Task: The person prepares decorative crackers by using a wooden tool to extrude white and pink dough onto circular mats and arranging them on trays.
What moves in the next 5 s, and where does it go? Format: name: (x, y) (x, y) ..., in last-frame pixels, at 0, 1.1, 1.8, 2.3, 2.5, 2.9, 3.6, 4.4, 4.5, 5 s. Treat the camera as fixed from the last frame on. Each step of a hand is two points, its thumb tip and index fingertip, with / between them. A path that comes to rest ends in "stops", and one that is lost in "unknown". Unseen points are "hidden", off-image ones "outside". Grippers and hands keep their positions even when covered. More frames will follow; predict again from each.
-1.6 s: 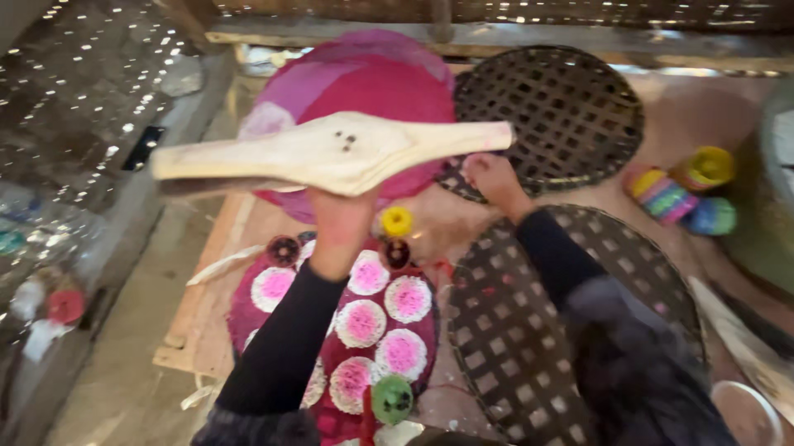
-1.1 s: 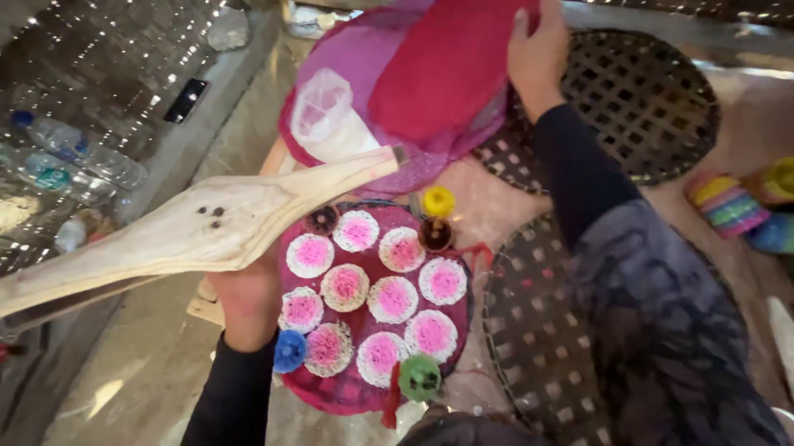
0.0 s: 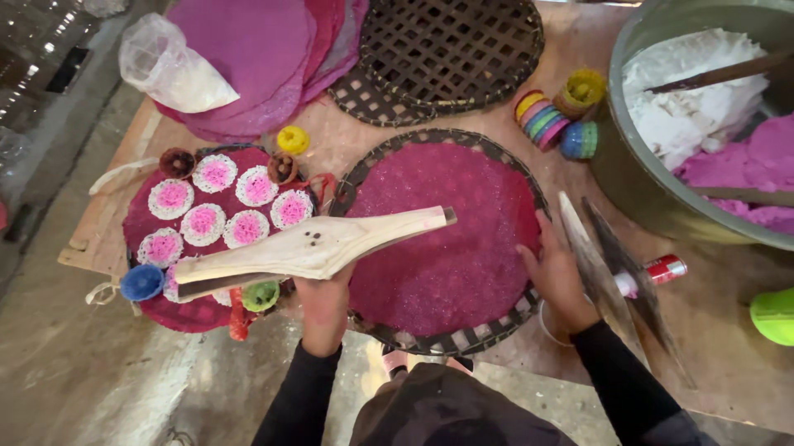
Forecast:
light wooden press plunger: (313, 245) (332, 244) (437, 244) (454, 334) (490, 333) (642, 212) (425, 200) (408, 166) (424, 164) (447, 161)
dark wooden press barrel with handles: (273, 278) (258, 264) (408, 271) (391, 307) (388, 285) (422, 287) (449, 287) (426, 260) (446, 261) (483, 258)
left hand: (354, 253)/(324, 229) (345, 252)/(339, 223) (398, 237)/(395, 223) (372, 338)/(390, 300) (376, 323)/(394, 286) (442, 307)/(422, 232) (448, 244)/(434, 239) (429, 236)/(409, 214) (441, 230)/(427, 214) (458, 209)/(424, 201)
right hand: (518, 248)/(543, 207) (440, 289)/(436, 271) (430, 150)/(436, 124) (440, 334)/(449, 332) (489, 371)/(480, 351) (735, 184)/(703, 193) (425, 311)/(437, 276) (708, 145)/(720, 128) (736, 78)/(757, 72) (744, 92)/(740, 95)

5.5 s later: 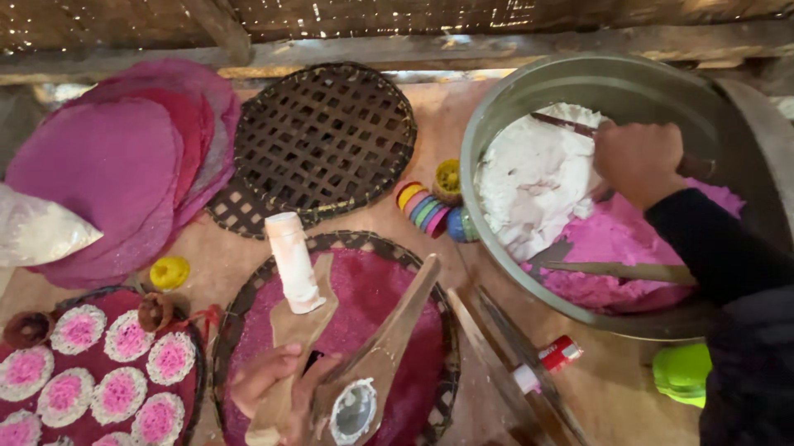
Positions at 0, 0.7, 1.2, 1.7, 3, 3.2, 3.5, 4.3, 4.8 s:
light wooden press plunger: (304, 312) (324, 306) (290, 301) (238, 330) (260, 321) outside outside (386, 434) outside
dark wooden press barrel with handles: (354, 409) (367, 402) (355, 345) (312, 402) (160, 387) outside outside outside outside
dark brown dough spatula: (608, 140) (580, 210) (572, 288) (442, 389) (568, 231) (585, 223) (564, 228) stops
left hand: (320, 371)/(280, 367) (356, 356)/(312, 344) (324, 317)/(302, 315) (296, 366)/(298, 355) (187, 380)/(186, 334) outside/(143, 445) outside outside outside
right hand: (610, 136)/(616, 144) (552, 210)/(567, 209) (606, 310)/(599, 288) (492, 395)/(496, 361) (606, 260)/(614, 254) (573, 206)/(581, 206) (409, 323)/(389, 346) outside/(386, 369) outside/(327, 418)

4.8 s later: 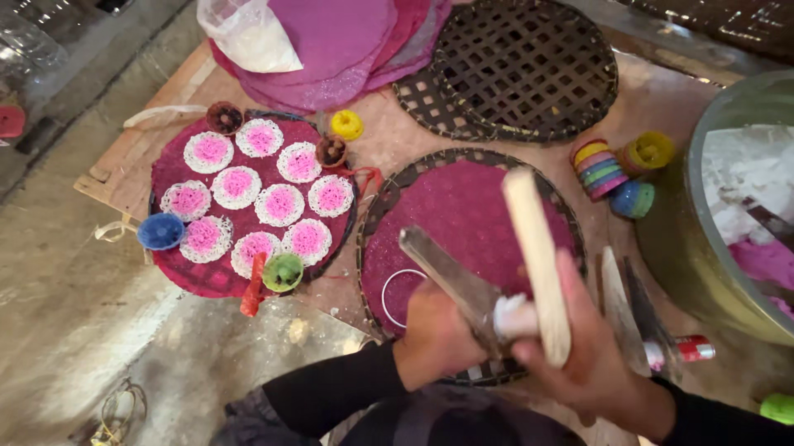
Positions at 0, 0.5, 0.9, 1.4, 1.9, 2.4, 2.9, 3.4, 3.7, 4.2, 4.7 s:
light wooden press plunger: (543, 291) (504, 248) (450, 261) (442, 270) (432, 280) (453, 274) (420, 276) (484, 252) (392, 242) (387, 243) (397, 249)
dark wooden press barrel with handles: (481, 312) (448, 267) (410, 284) (402, 288) (388, 293) (411, 287) (372, 283) (435, 261) (296, 235) (298, 236) (304, 234)
thin white plastic ring: (408, 299) (408, 299) (408, 299) (408, 299) (408, 299) (408, 299) (408, 299) (408, 299) (408, 299) (415, 297) (470, 311)
left hand: (504, 329)/(496, 300) (367, 305)/(391, 192) (245, 226)/(316, 190) (269, 234)/(305, 234) (272, 236)/(302, 250) (307, 230)/(326, 249) (272, 228)/(295, 244) (392, 244)/(382, 210) (406, 265)/(390, 225) (396, 266)/(380, 227) (408, 274)/(397, 235)
right hand: (517, 347)/(563, 256) (538, 282)/(519, 283) (504, 272)/(513, 289) (503, 273)/(524, 290) (484, 290)/(501, 313) (502, 289)/(550, 307) (465, 293)/(497, 309) (513, 272)/(520, 290) (435, 295)/(431, 259) (422, 316)/(409, 267) (470, 344)/(472, 282)

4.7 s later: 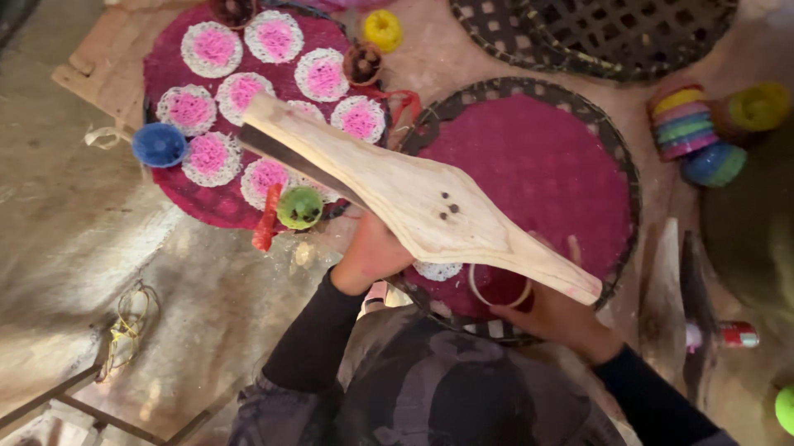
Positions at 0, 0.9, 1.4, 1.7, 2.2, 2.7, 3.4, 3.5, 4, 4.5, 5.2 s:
light wooden press plunger: (434, 208) (640, 218) (631, 233) (630, 238) (538, 277) (512, 276) (509, 277) (520, 276) (497, 262) (510, 259) (543, 236)
dark wooden press barrel with handles: (329, 180) (582, 206) (578, 220) (579, 222) (464, 252) (458, 276) (449, 271) (457, 271) (432, 248) (453, 253) (494, 216)
round crimson mesh mat: (521, 201) (521, 201) (496, 221) (522, 224) stops
round woven bamboo tray: (515, 208) (504, 211) (495, 217) (527, 223) stops
thin white plastic ring: (500, 279) (472, 272) stops
left hand: (444, 238)/(436, 192) (468, 355)/(478, 344) (419, 344)/(437, 343) (431, 328)/(446, 327) (326, 158)/(413, 144) (354, 172)/(383, 209) (366, 189)/(380, 218) (381, 188)/(394, 217) (355, 172)/(371, 203) (336, 171)/(399, 168) (448, 265)/(457, 252)
right hand: (496, 314)/(509, 250) (624, 299)/(600, 273) (620, 305)/(607, 308) (620, 308)/(608, 303) (589, 327)/(567, 311) (553, 288)/(570, 327) (543, 290)/(591, 332) (554, 291)/(602, 331) (529, 282)/(551, 283) (541, 279)/(552, 288) (574, 267)/(562, 270)

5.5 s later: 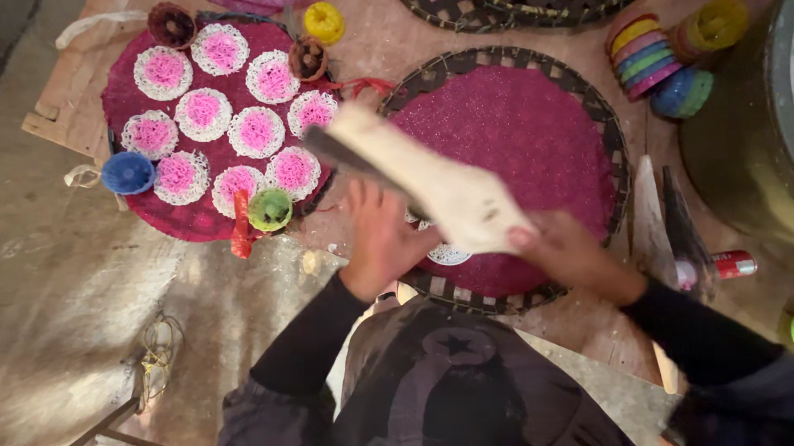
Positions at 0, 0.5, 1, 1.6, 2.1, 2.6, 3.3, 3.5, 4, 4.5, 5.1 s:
light wooden press plunger: (465, 208) (372, 207) (366, 189) (500, 249) (761, 243) (683, 207) (627, 182) (615, 171) (592, 136) (568, 111) (600, 87)
dark wooden press barrel with handles: (391, 183) (261, 216) (279, 204) (370, 272) (564, 229) (523, 249) (480, 98) (468, 101) (439, 130) (445, 164) (493, 159)
thin white plastic ring: (448, 240) (454, 243) (471, 248) (515, 263) stops
left hand: (449, 230)/(419, 185) (406, 223)/(385, 187) (405, 211)/(379, 180) (506, 249)/(508, 214) (522, 250)/(548, 218) (561, 267)/(580, 228) (525, 141)/(520, 85) (521, 133)/(513, 79) (473, 115)/(489, 84) (464, 140)/(465, 88) (506, 136)/(491, 83)
right hand: (514, 235)/(509, 245) (453, 276)/(455, 213) (467, 285)/(480, 215) (667, 203)/(743, 103) (695, 200)/(752, 172) unknown

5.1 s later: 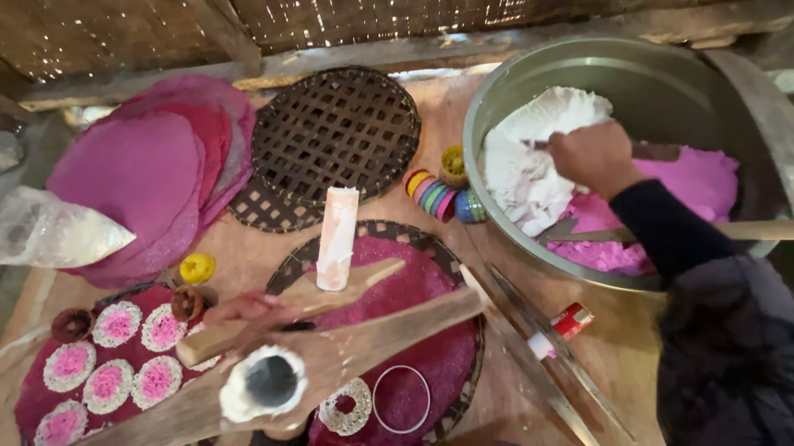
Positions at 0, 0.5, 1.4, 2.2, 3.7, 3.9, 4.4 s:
light wooden press plunger: (329, 287) (322, 254) (283, 259) (291, 273) (469, 365) (473, 355) (416, 410)
dark wooden press barrel with handles: (267, 382) (370, 302) (354, 300) (359, 304) (233, 351) (335, 392) (386, 425)
dark brown dough spatula: (602, 149) (581, 233) (466, 360) (429, 336) (538, 255) stops
left hand: (256, 370)/(252, 324) (366, 268)/(319, 258) (351, 270)/(313, 260) (336, 273)/(291, 284) (294, 345)/(274, 321) (362, 407)/(342, 370) outside/(398, 413)
right hand: (553, 150)/(563, 152) (593, 243)/(599, 232) (505, 380)/(513, 362) (449, 358)/(451, 336) (514, 349)/(438, 319) (484, 391)/(460, 321) outside/(423, 366)

